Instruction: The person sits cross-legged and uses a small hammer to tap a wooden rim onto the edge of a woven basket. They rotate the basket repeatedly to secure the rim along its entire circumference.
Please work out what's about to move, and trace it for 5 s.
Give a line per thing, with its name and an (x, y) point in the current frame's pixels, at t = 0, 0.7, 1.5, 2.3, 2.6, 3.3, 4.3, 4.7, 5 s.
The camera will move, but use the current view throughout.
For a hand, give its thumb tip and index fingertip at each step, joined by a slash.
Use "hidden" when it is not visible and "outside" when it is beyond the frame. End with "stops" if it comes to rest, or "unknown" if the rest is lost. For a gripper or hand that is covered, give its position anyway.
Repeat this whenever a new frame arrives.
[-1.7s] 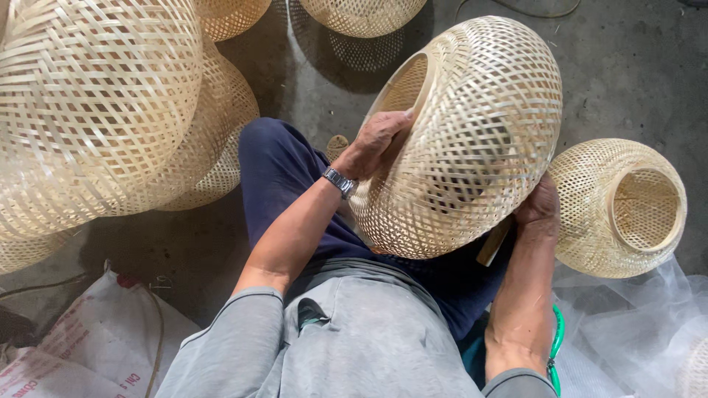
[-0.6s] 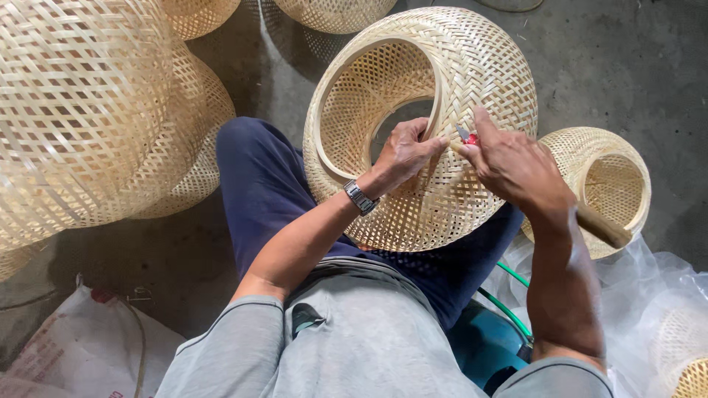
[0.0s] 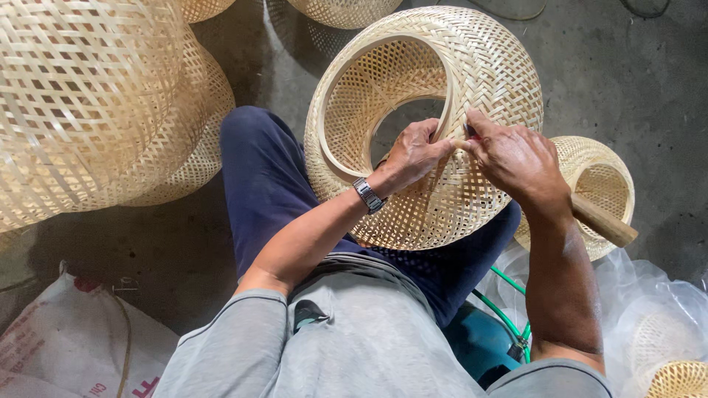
woven bamboo basket with wooden rim: (424, 127) (421, 129) (429, 125) (429, 128) (445, 125) (449, 130) (430, 127) stops
wooden-handled tool with red-wrapped blade: (570, 202) (594, 222) (477, 230) (478, 207) (490, 202) (480, 244) (590, 190) (585, 187) (578, 189)
left hand: (456, 141)/(450, 138) (452, 139)/(438, 144) (398, 89)/(409, 97) (345, 103)/(374, 120) (358, 120)/(375, 128) (417, 135)/(432, 136) (434, 144)/(449, 139) stops
right hand: (461, 139)/(472, 126) (522, 109)/(531, 95) (492, 166)/(488, 180) (497, 155)/(490, 168) (513, 150)/(504, 154) (530, 165)/(513, 148) (479, 151)/(487, 109) (475, 141)/(475, 119) (482, 144)/(472, 123)

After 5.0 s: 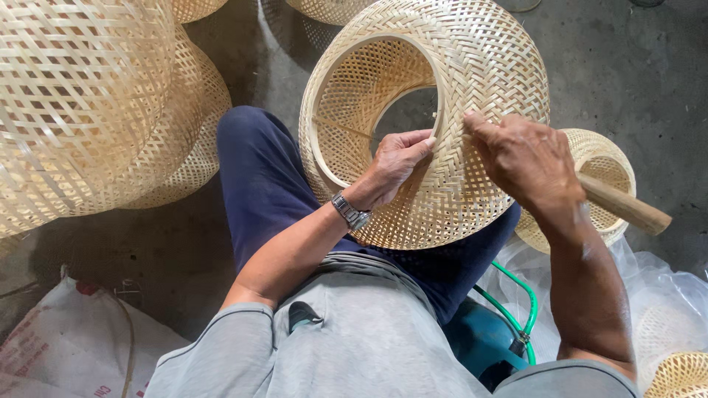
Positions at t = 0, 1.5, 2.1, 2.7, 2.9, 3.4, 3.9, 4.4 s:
wooden-handled tool with red-wrapped blade: (577, 184) (481, 207) (481, 202) (487, 208) (511, 219) (545, 213) (550, 221) (558, 194)
left hand: (432, 140)/(446, 135) (367, 94)/(378, 96) (360, 88)/(375, 91) (364, 104)/(386, 115) (365, 107)/(384, 121) (366, 112)/(384, 127) (368, 115)/(384, 129) (360, 115)/(380, 129)
right hand: (478, 140)/(467, 120) (491, 171)/(480, 182) (486, 161)/(481, 168) (504, 146)/(492, 161) (522, 152)/(512, 141) (475, 163)/(498, 119) (474, 163)/(476, 129) (553, 131)/(575, 100)

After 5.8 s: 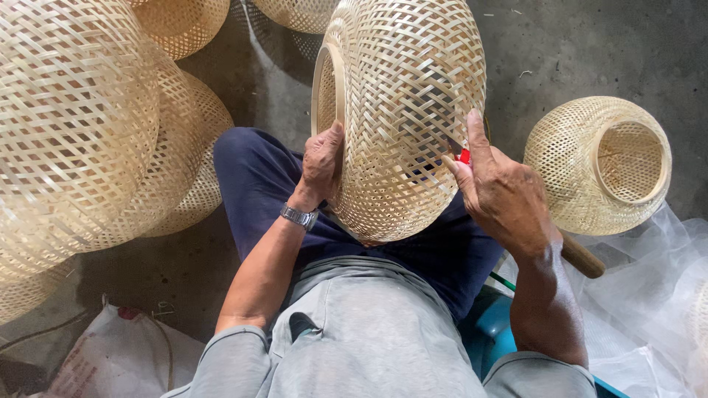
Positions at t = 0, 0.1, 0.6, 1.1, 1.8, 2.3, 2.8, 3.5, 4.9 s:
wooden-handled tool with red-wrapped blade: (531, 216) (531, 215) (532, 214) (555, 163) (501, 182) (507, 195) (525, 210) (557, 190) (569, 193)
right hand: (449, 166)/(476, 109) (449, 164)/(472, 110) (450, 166)/(445, 127) (537, 114)/(565, 82) (481, 155)/(497, 128) (455, 149)/(479, 100) (450, 147)/(459, 107) (476, 156)/(464, 124) (466, 156)/(473, 102)

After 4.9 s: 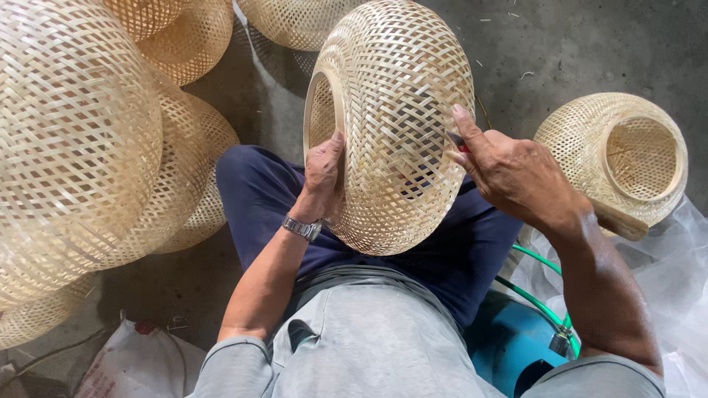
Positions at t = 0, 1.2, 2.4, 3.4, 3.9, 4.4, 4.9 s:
woven bamboo basket with wooden rim: (391, 127) (391, 127) (393, 122) (416, 117) (420, 119) (391, 125) (388, 127)
wooden-handled tool with red-wrapped blade: (559, 191) (541, 186) (489, 205) (475, 199) (488, 190) (464, 208) (457, 190)
left hand: (336, 133)/(358, 144) (338, 134)/(361, 143) (320, 113)/(343, 118) (330, 128)/(354, 133) (341, 122)/(360, 127) (322, 111)/(343, 115) (320, 130)/(341, 139)
right hand: (455, 161)/(458, 107) (461, 159)/(442, 127) (474, 146)/(463, 156) (479, 143)/(462, 146) (497, 136)/(478, 142) (462, 157)/(447, 165) (454, 139)/(448, 149)

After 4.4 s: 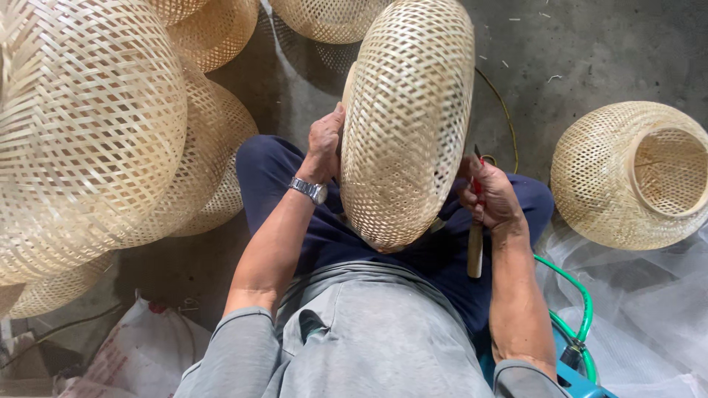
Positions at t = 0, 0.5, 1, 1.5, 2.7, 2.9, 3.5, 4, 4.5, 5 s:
woven bamboo basket with wooden rim: (407, 123) (404, 125) (393, 116) (391, 126) (396, 135) stops
wooden-handled tool with red-wrapped blade: (477, 211) (471, 193) (464, 195) (459, 195) (510, 170) (491, 143) (484, 71) (477, 62) stops
left hand: (338, 105)/(360, 110) (335, 124)/(355, 134) (331, 123)/(352, 127) (332, 123)/(350, 124) (335, 134)/(356, 138) (335, 133)/(355, 139) (339, 136)/(359, 144) stops
right hand: (478, 159)/(461, 166) (470, 140)/(464, 150) (462, 138)/(450, 144) (451, 138)/(439, 147) (482, 133)/(480, 116) (448, 129)/(460, 104) (421, 88)/(412, 82) (432, 87)/(438, 86) (433, 94)/(437, 90) (429, 70)/(425, 54)

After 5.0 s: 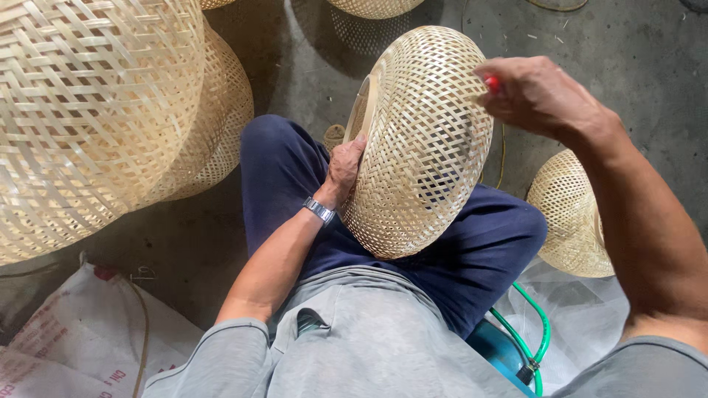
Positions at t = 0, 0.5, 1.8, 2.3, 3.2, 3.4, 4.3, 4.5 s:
wooden-handled tool with red-wrapped blade: (531, 97) (578, 188) (577, 178) (546, 191) (539, 192) (548, 199) (526, 209) (527, 209)
right hand: (485, 96)/(482, 78) (500, 136)/(499, 106) (507, 118)/(509, 85) (459, 168)/(465, 123) (456, 162)/(441, 141) (480, 152)/(473, 124) (445, 177)/(447, 134) (444, 177)/(438, 139)

